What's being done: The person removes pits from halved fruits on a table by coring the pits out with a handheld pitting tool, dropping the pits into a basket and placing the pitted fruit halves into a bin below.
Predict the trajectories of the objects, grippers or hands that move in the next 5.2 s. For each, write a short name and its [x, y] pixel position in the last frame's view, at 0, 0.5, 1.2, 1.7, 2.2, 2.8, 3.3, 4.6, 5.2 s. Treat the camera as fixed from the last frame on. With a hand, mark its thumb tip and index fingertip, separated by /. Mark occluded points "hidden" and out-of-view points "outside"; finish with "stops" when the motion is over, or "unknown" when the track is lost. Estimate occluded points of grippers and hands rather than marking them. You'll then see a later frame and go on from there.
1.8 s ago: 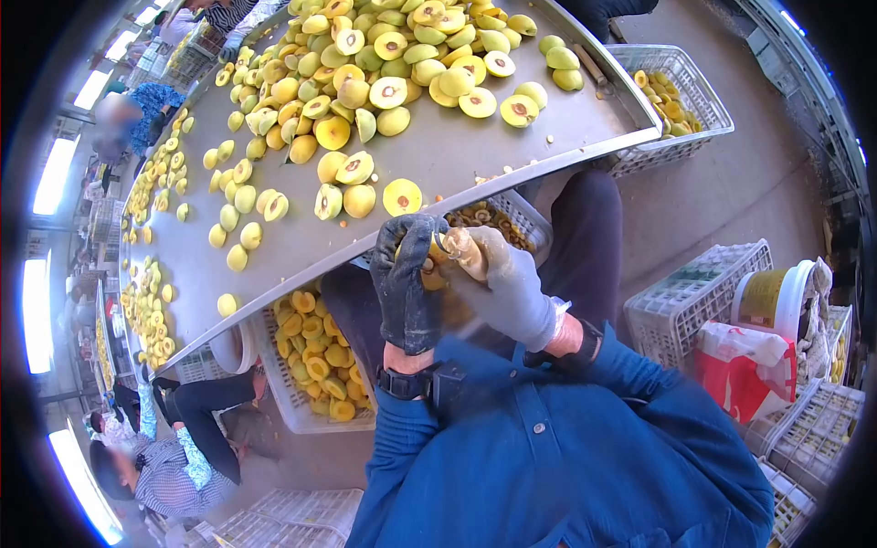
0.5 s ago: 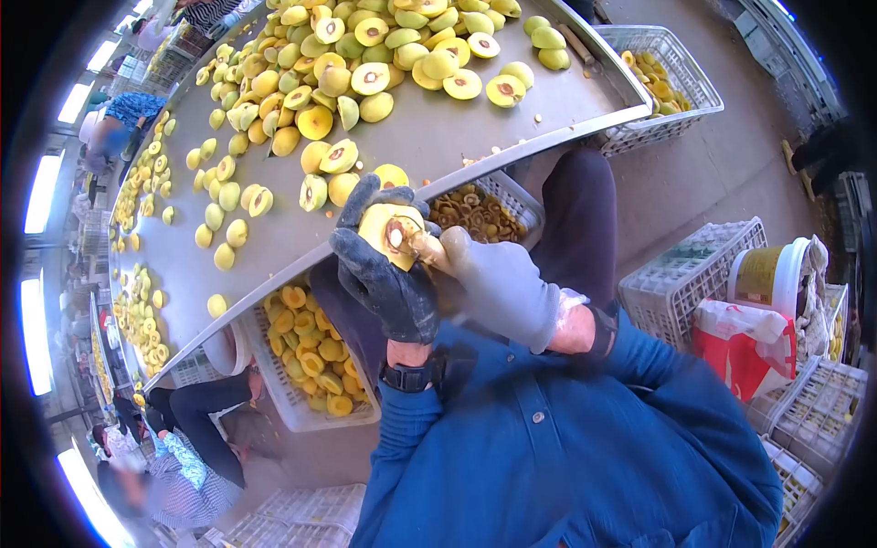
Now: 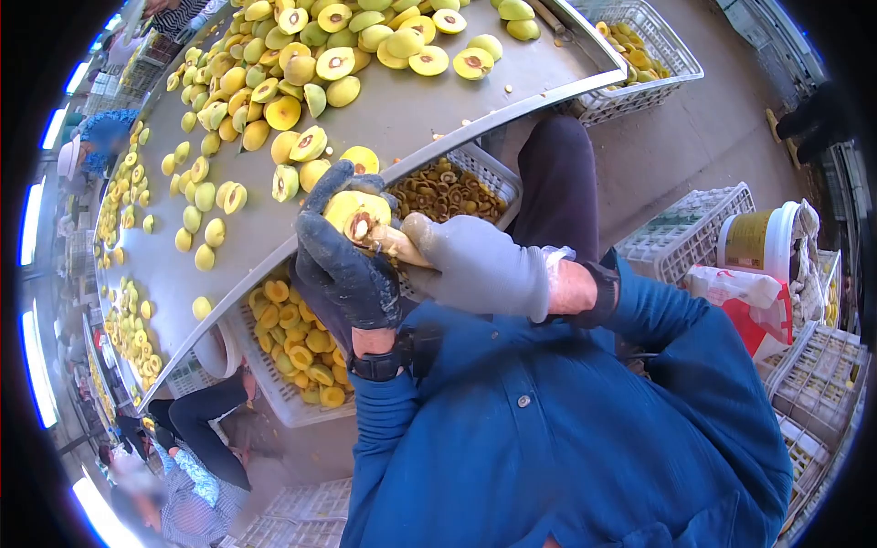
wooden-handled pitting tool: [395, 244] [402, 280] [471, 192] [561, 165] [580, 126] [476, 77] [405, 183] [416, 236] [423, 268]
yellow peach half: [356, 218] [364, 243] [246, 309] hidden hidden hidden hidden hidden hidden
yellow peach half: [473, 63] [473, 63] [473, 63] [473, 63] [494, 70] [441, 85] [359, 161] [384, 208] [395, 239]
left hand: [302, 219]/[338, 170] [292, 247]/[369, 203] [217, 305]/[227, 291] [457, 69]/[449, 50] [489, 76]/[479, 59] [431, 75]/[427, 59] [310, 159]/[347, 130] [316, 191]/[372, 165] [351, 220]/[382, 209]
right hand: [410, 275]/[412, 251] [419, 328]/[420, 336] [474, 208]/[480, 197] [542, 177]/[539, 169] [564, 137]/[565, 129] [461, 94]/[471, 90] [415, 210]/[430, 187] [424, 263]/[437, 255] [430, 303]/[431, 295]

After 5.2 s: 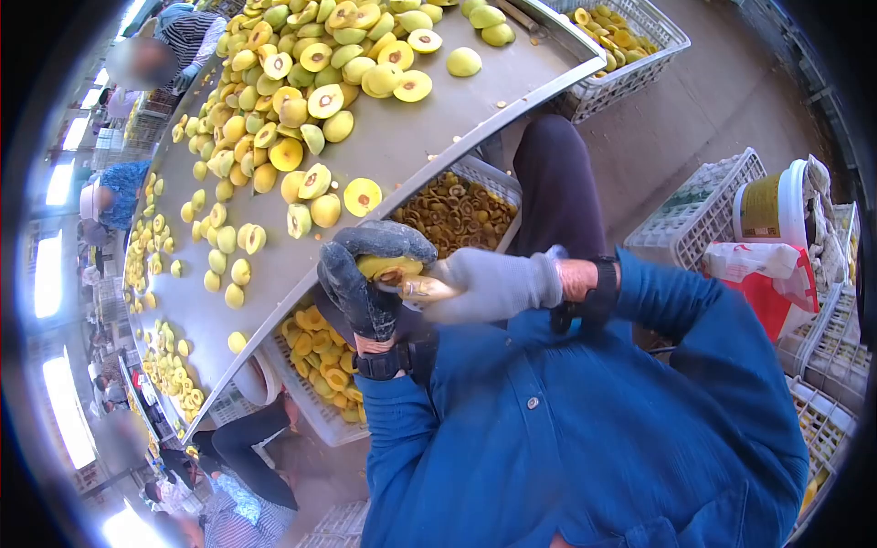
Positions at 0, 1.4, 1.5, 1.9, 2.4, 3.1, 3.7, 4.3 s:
wooden-handled pitting tool: [423, 289] [456, 250] [463, 245] [401, 164] [360, 217] [394, 270] [405, 272] [411, 280]
yellow peach half: [314, 182] [314, 182] [318, 176] [325, 190] [328, 249] [357, 267] [366, 266] [368, 263]
left hand: [347, 258]/[379, 241] [311, 193]/[283, 180] [330, 184]/[308, 168] [328, 200]/[318, 179] [353, 242]/[300, 226] [320, 274]/[314, 235] [338, 268]/[324, 233] [330, 263]/[339, 217]
right hand: [432, 321]/[435, 312] [460, 265]/[466, 251] [466, 262]/[472, 247] [392, 189]/[399, 190] [349, 245]/[364, 230] [405, 297]/[417, 271] [416, 293]/[431, 272] [415, 311]/[413, 296]

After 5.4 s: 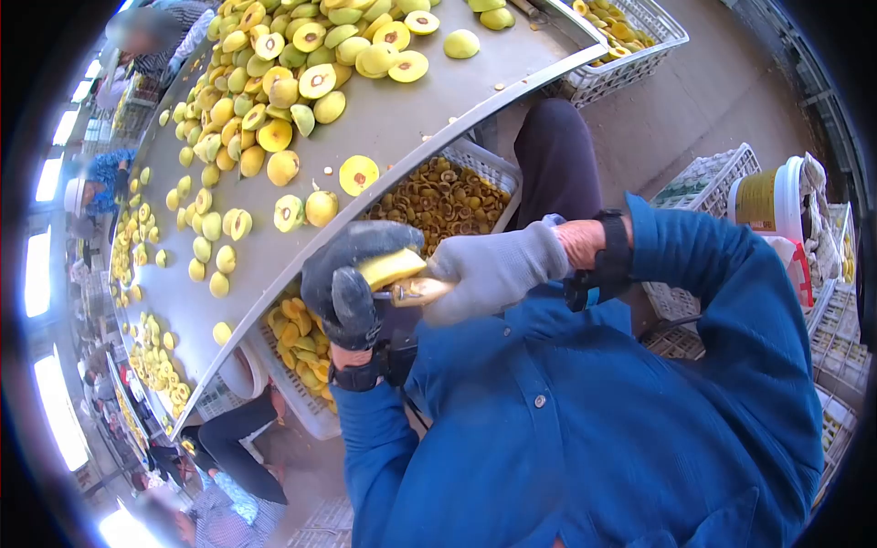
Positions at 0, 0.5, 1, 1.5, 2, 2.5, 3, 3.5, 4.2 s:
wooden-handled pitting tool: [417, 290] [398, 266] [458, 215] [464, 195] [397, 153] [390, 239] [393, 245] [406, 258] [417, 269]
yellow peach half: [391, 269] [331, 239] hidden hidden hidden hidden hidden hidden hidden
yellow peach half: [359, 175] [359, 175] [359, 175] [365, 154] [363, 178] [345, 242] [353, 242] [366, 241] [381, 249]
left hand: [343, 281]/[391, 240] [305, 246]/[323, 211] [257, 289]/[243, 282] [364, 154]/[350, 136] [354, 175]/[338, 155] [298, 234]/[313, 190] [285, 249]/[339, 204] [320, 247]/[340, 203] [325, 238]/[360, 209]
right hand: [436, 327]/[444, 320] [406, 284]/[409, 276] [464, 228]/[474, 214] [465, 215]/[474, 201] [381, 175]/[385, 184] [405, 260]/[409, 236] [412, 267]/[417, 240] [413, 284]/[409, 267] [423, 293]/[426, 283]

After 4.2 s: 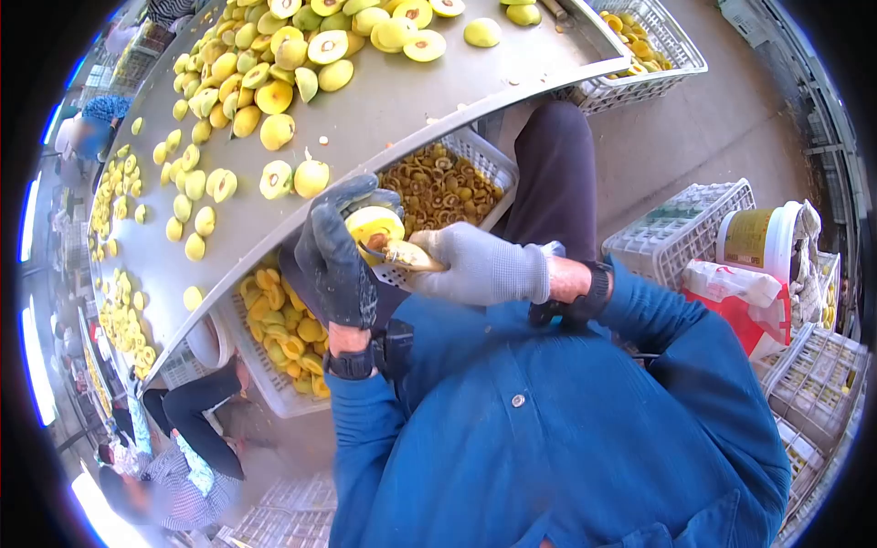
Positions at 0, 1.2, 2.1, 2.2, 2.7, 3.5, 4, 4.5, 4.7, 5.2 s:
wooden-handled pitting tool: [408, 256] [384, 240] [439, 185] [443, 203] [451, 208] [369, 206] [385, 212] [382, 225] [398, 224] [393, 229]
yellow peach half: [374, 230] [350, 213] [292, 319] [276, 342] hidden hidden hidden hidden hidden hidden
yellow peach half: [311, 178] [311, 178] [311, 178] [311, 178] [330, 165] [327, 199] [350, 201] [345, 208] [368, 216] [367, 211]
left hand: [318, 211]/[358, 184] [288, 214]/[327, 182] [256, 328]/[272, 297] [256, 332]/[255, 323] [339, 168]/[317, 150] [289, 186]/[313, 164] [304, 173]/[337, 160] [269, 190]/[334, 162] [340, 247]/[322, 218] [350, 197]/[349, 167]
right hand: [412, 282]/[415, 272] [397, 256]/[401, 235] [440, 203]/[453, 211] [440, 217]/[452, 222] [450, 228]/[462, 225] [382, 230]/[388, 206] [391, 239]/[405, 214] [395, 253]/[399, 221] [416, 248]/[422, 221] [414, 249]/[422, 231]

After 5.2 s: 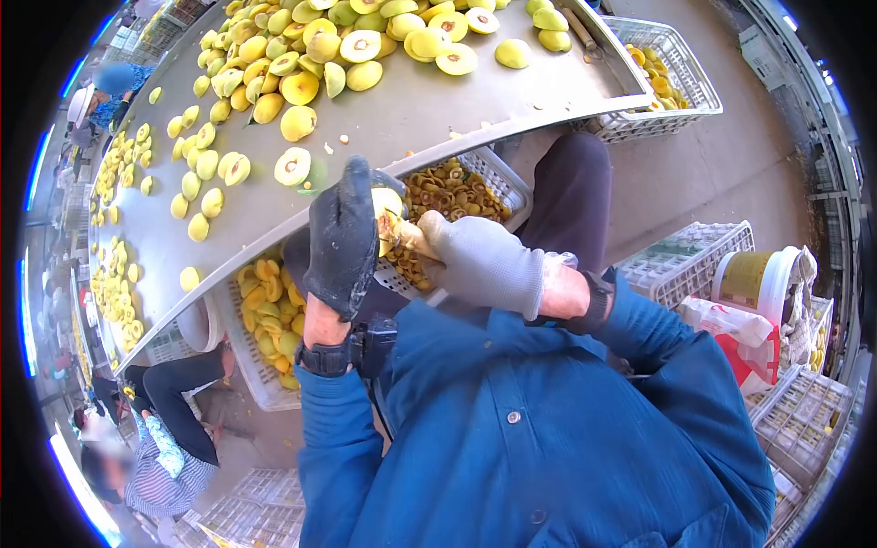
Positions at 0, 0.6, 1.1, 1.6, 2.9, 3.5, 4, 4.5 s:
wooden-handled pitting tool: [410, 237] [419, 252] [413, 275] [414, 274] [399, 160] [399, 234] [404, 240] [401, 248]
yellow peach half: [385, 216] [384, 226] [385, 246] [357, 235] hidden hidden hidden hidden
yellow-green peach half with leaf: [292, 167] [292, 167] [292, 167] [292, 167] [370, 189] [363, 212] [373, 227] [370, 220]
left hand: [373, 200]/[374, 170] [334, 199]/[377, 168] [331, 221]/[399, 218] [300, 216]/[333, 196] [378, 214]/[350, 150] [365, 209]/[343, 180] [355, 263]/[349, 235] [344, 209]/[362, 186]
right hand: [429, 259]/[437, 243] [415, 283]/[409, 278] [421, 305]/[423, 296] [413, 276]/[407, 263] [384, 180]/[390, 172] [396, 256]/[417, 237] [426, 259]/[436, 239] [397, 278]/[409, 261]

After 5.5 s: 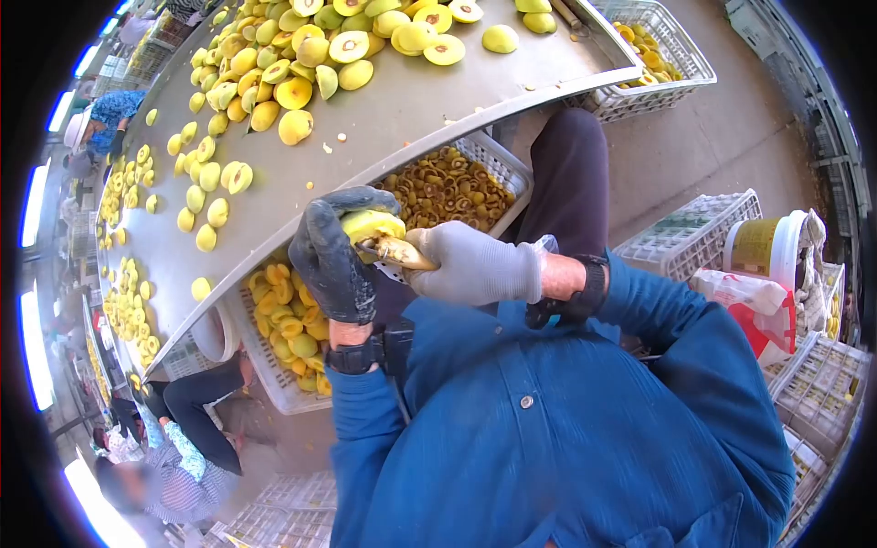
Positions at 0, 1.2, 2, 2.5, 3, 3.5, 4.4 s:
wooden-handled pitting tool: [400, 252] [397, 242] [424, 236] [442, 234] [455, 228] [456, 234] [377, 219]
yellow-green peach half with leaf: [371, 229] [366, 216] [295, 338] [308, 397] hidden hidden hidden
yellow peach half: [240, 178] [240, 178] [240, 178] [240, 178] [240, 178] [258, 170] [333, 216]
left hand: [323, 206]/[361, 196] [304, 198]/[356, 186] [266, 360]/[274, 326] [300, 411]/[300, 390] [232, 357]/[219, 359] [260, 171]/[250, 161] [327, 193]/[292, 173]
right hand: [410, 280]/[412, 266] [410, 271]/[418, 269] [429, 250]/[436, 234] [444, 247]/[455, 242] [456, 245]/[464, 236] [457, 250]/[467, 234] [382, 241]/[395, 219]

